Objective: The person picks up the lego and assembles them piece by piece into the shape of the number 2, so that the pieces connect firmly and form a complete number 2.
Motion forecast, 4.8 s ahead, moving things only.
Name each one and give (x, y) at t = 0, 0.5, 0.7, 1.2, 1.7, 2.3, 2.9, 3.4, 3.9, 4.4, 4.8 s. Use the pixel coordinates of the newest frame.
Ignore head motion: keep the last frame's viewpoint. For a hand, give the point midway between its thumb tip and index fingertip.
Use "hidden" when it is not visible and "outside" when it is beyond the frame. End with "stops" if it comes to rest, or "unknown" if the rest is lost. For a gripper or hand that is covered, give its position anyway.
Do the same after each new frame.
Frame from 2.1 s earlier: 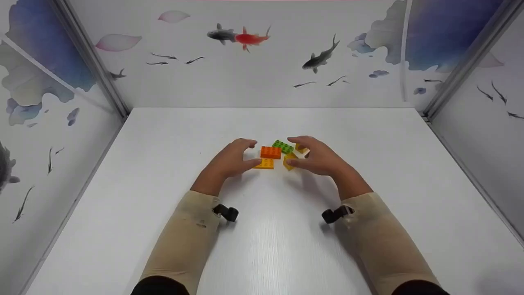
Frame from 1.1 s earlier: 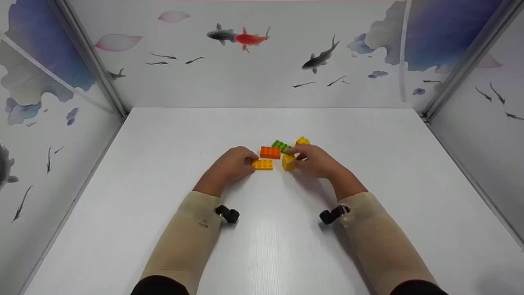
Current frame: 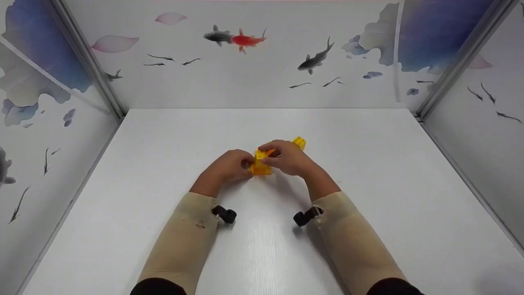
right hand: (265, 157) (261, 163) (261, 164) (260, 163) (261, 165) (261, 167) (262, 166) (265, 160) (277, 152) stops

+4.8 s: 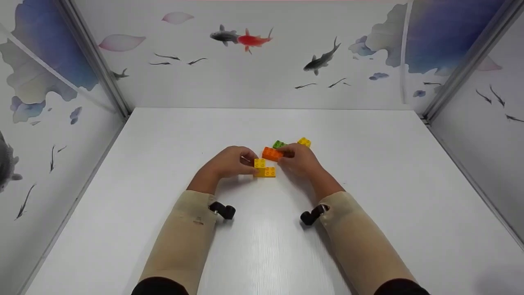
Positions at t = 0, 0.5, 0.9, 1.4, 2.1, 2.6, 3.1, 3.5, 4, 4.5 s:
right hand: (282, 157) (283, 152) (278, 156) (277, 160) (276, 161) (276, 162) (276, 162) (276, 162) (293, 147) (312, 142)

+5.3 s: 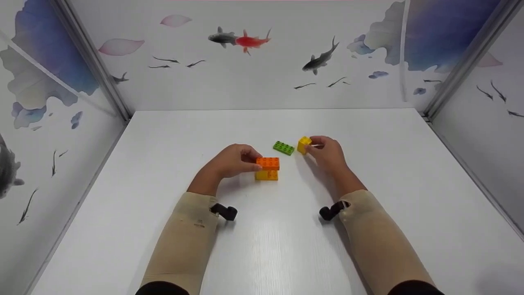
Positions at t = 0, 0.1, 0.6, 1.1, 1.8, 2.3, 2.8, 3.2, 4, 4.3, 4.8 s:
tall yellow lego brick: (304, 145) (304, 143) (294, 140) (278, 148) (274, 155) stops
right hand: (311, 144) (311, 142) (301, 140) (285, 147) (280, 153) (279, 153) (279, 154) (280, 155) (280, 155) (280, 156) (291, 142)

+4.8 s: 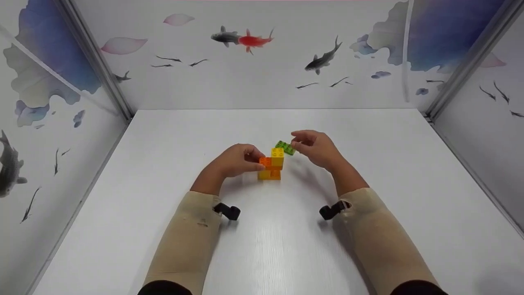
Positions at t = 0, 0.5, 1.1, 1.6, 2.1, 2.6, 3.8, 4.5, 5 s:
flat green lego plate: (285, 147) (285, 147) (286, 146) (290, 139) (295, 137) (288, 138) (272, 150) stops
right hand: (293, 142) (293, 146) (295, 149) (300, 143) (305, 141) (297, 141) (282, 152) stops

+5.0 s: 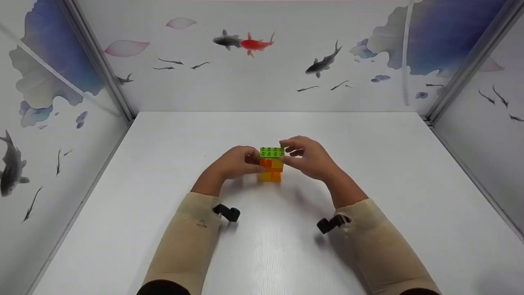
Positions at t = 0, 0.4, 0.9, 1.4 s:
orange lego brick: (269, 166) (270, 167) (274, 162) (276, 157)
tall yellow lego brick: (277, 163) (278, 163) (280, 154) (281, 147)
flat green lego plate: (272, 152) (273, 153) (274, 143) (276, 139)
right hand: (283, 153) (283, 164) (286, 157) (289, 156)

